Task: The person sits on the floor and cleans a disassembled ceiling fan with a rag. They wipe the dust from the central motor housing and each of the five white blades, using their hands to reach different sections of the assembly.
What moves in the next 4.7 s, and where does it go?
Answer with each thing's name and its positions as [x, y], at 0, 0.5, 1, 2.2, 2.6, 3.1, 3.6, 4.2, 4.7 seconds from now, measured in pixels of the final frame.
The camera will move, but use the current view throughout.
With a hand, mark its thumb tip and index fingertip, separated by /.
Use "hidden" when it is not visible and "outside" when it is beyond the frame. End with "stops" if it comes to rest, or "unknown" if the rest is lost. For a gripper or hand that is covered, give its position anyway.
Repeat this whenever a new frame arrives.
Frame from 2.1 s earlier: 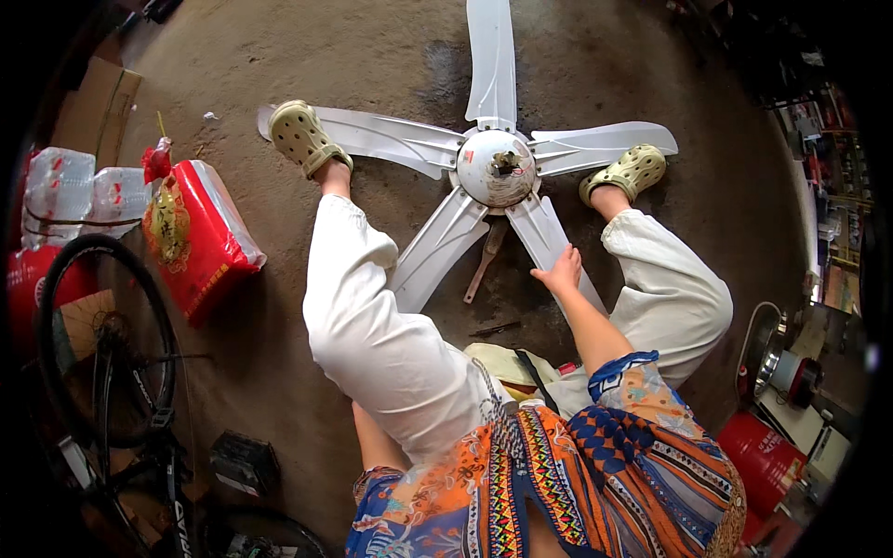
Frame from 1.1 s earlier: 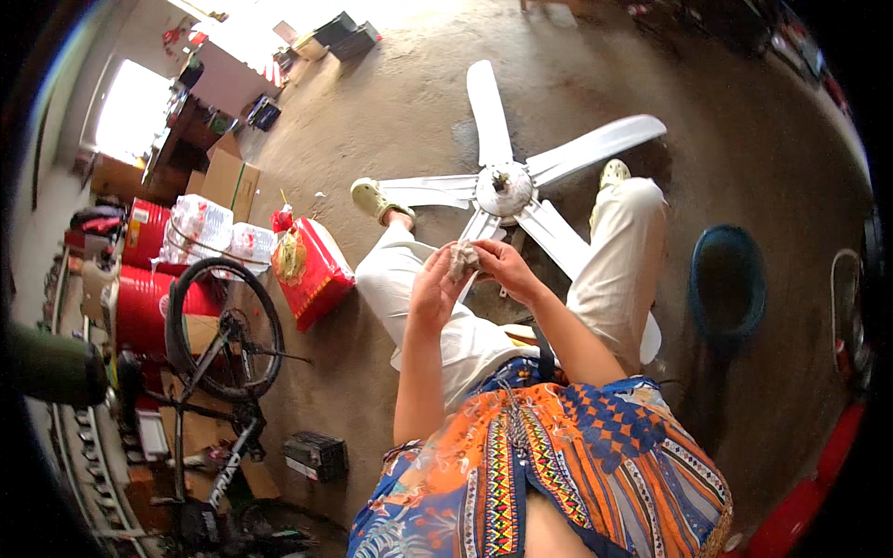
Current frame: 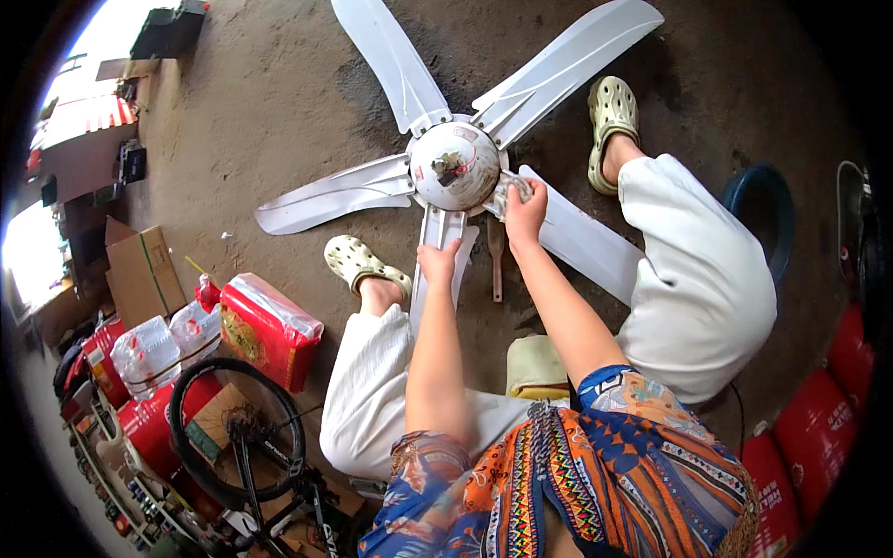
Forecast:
small dirty gray rag: [507, 191] [496, 163] [485, 182] [470, 144] [467, 163] [474, 152] [469, 149] [461, 129] [457, 129]
right hand: [506, 186]/[521, 182] [484, 163]/[482, 152] [484, 181]/[479, 170] [475, 152]/[472, 140] [473, 165]/[467, 156] [475, 159]/[471, 148] [470, 161]/[468, 146] [465, 138]/[461, 125] [459, 141]/[453, 130]

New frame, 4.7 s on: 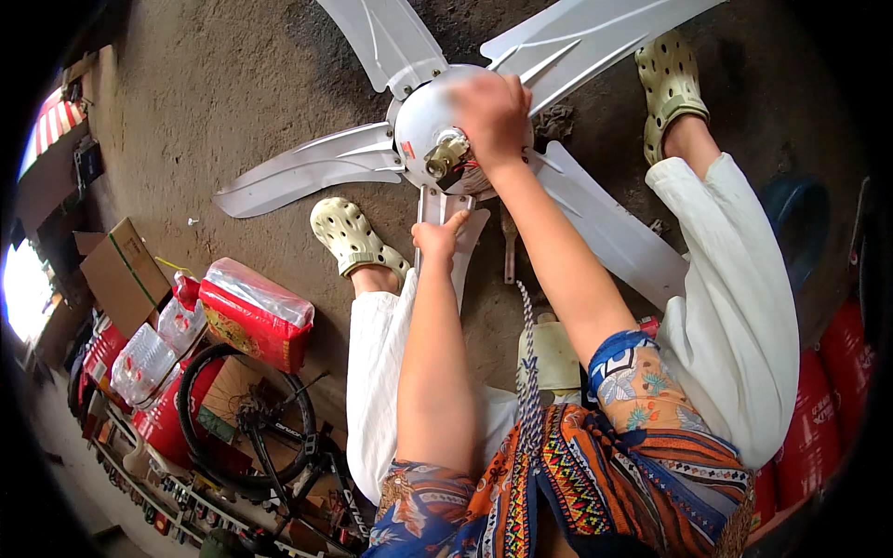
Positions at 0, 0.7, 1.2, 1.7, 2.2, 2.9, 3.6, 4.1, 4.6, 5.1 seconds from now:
small dirty gray rag: [457, 91] [448, 92] [453, 90] [444, 89] [427, 90] [438, 86] [480, 88] [478, 95] [457, 116] [443, 123]
left hand: [462, 213]/[427, 228] [460, 212]/[421, 231] [393, 198]/[400, 207] [400, 194]/[408, 199] [403, 186]/[409, 192] stops
right hand: [461, 106]/[453, 93] [458, 98]/[450, 85] [458, 99]/[453, 84] [455, 94]/[445, 83] [436, 92]/[427, 85] [449, 86]/[439, 81] [482, 87]/[477, 77] [474, 94]/[468, 85] [463, 114]/[451, 106] [453, 122]/[436, 120]

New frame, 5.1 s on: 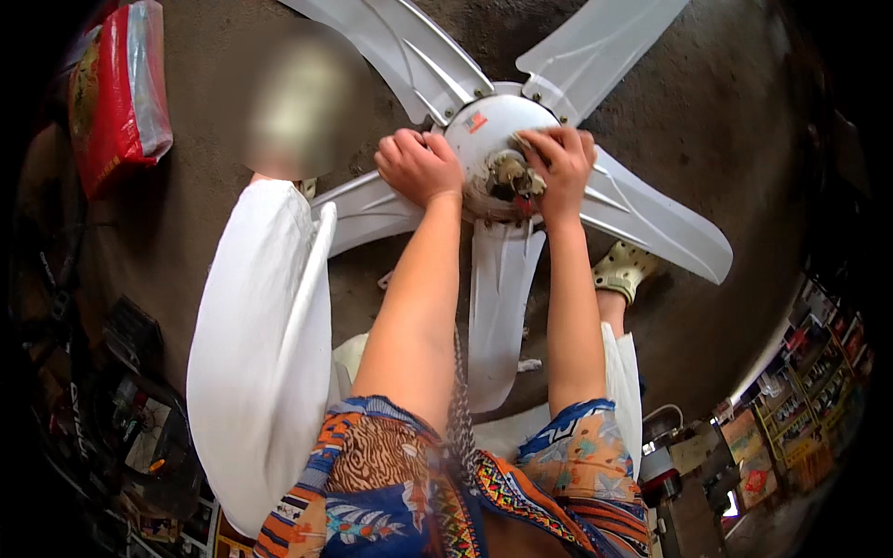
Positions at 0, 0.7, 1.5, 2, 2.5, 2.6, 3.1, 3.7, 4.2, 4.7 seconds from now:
small dirty gray rag: [519, 142] [521, 115] [532, 157] [528, 155] [535, 146] [539, 124] [529, 176] [570, 140] [571, 139] [569, 131]
right hand: [524, 150]/[522, 136] [526, 126]/[526, 113] [522, 160]/[527, 148] [523, 157]/[528, 147] [534, 150]/[541, 141] [539, 132]/[545, 123] [525, 181]/[536, 169] [566, 143]/[572, 141] [565, 142]/[571, 138] [567, 134]/[575, 131]

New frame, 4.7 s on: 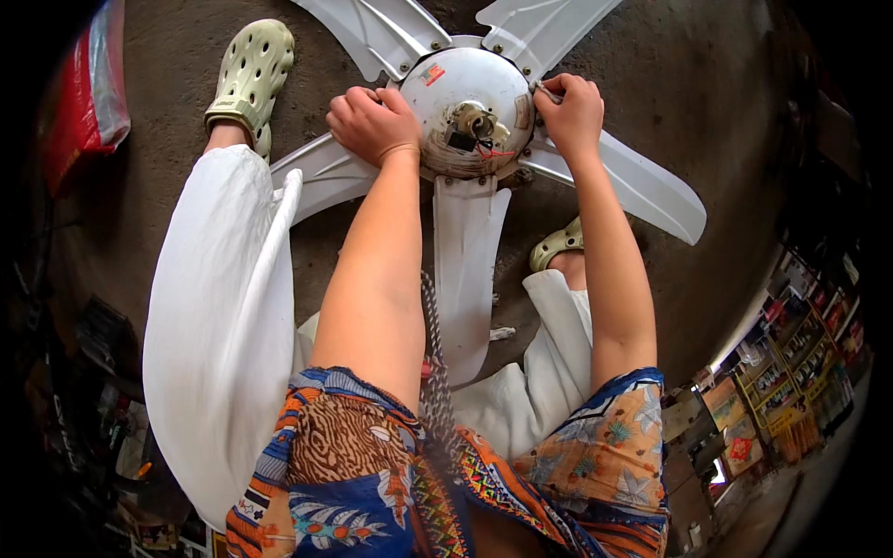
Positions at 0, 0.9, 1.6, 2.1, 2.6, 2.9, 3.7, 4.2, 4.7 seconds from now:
small dirty gray rag: [544, 91] [561, 95] [606, 143] [552, 124] [568, 132] [552, 123] [554, 109] [560, 116] [580, 143]
right hand: [543, 93]/[551, 91] [565, 95]/[565, 86] [604, 142]/[604, 134] [553, 129]/[560, 120] [563, 130]/[574, 130] [554, 129]/[564, 120] [549, 110]/[560, 106] [557, 117]/[567, 112] [573, 142]/[579, 136]

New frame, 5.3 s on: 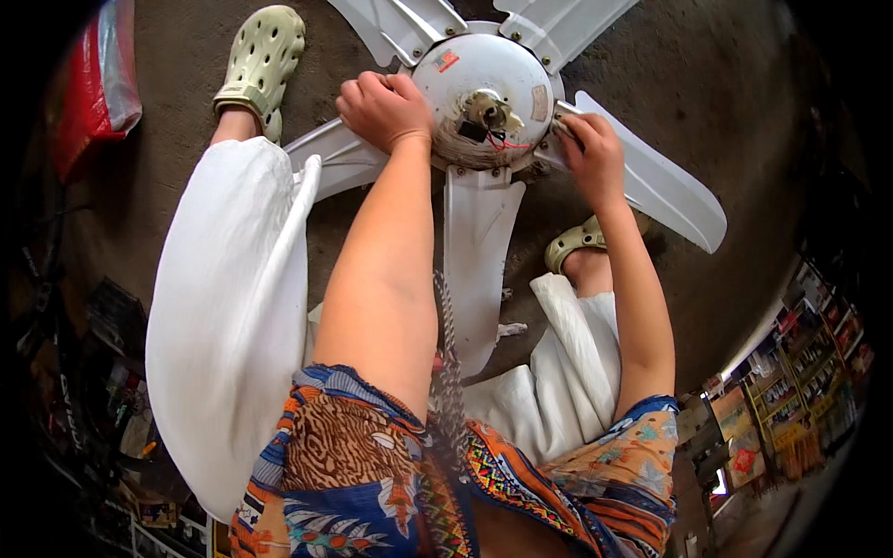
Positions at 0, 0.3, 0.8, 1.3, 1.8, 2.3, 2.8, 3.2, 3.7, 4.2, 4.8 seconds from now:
small dirty gray rag: [564, 128] [577, 133] [575, 129] [572, 126] [597, 136] [596, 147] [605, 145] [596, 131] [595, 127] [577, 118] [588, 127]
right hand: [563, 133]/[568, 121] [570, 136]/[579, 131] [569, 129]/[583, 131] [567, 130]/[582, 130] [586, 133]/[600, 134] [600, 150]/[591, 139] [592, 142]/[598, 137] [577, 133]/[597, 129] [574, 130]/[595, 136] [566, 129]/[587, 128] [572, 132]/[597, 138]

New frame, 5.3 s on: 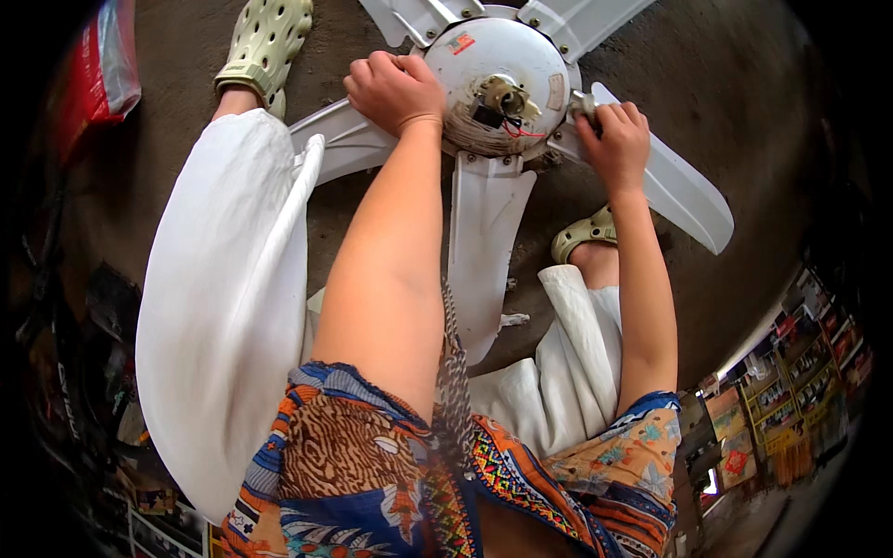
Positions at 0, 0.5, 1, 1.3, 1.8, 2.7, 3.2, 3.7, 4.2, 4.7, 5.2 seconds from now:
small dirty gray rag: [585, 107] [580, 114] [590, 127] [574, 113] [570, 125] [590, 143] [553, 143] [563, 147] [566, 142] [571, 144] [572, 147]
right hand: [581, 120]/[599, 123] [572, 131]/[599, 132] [581, 140]/[605, 135] [562, 131]/[590, 127] [561, 142]/[583, 134] [584, 157]/[602, 152] [562, 157]/[566, 142] [566, 164]/[571, 149] [569, 161]/[573, 145] [571, 169]/[563, 149] [567, 168]/[558, 149]

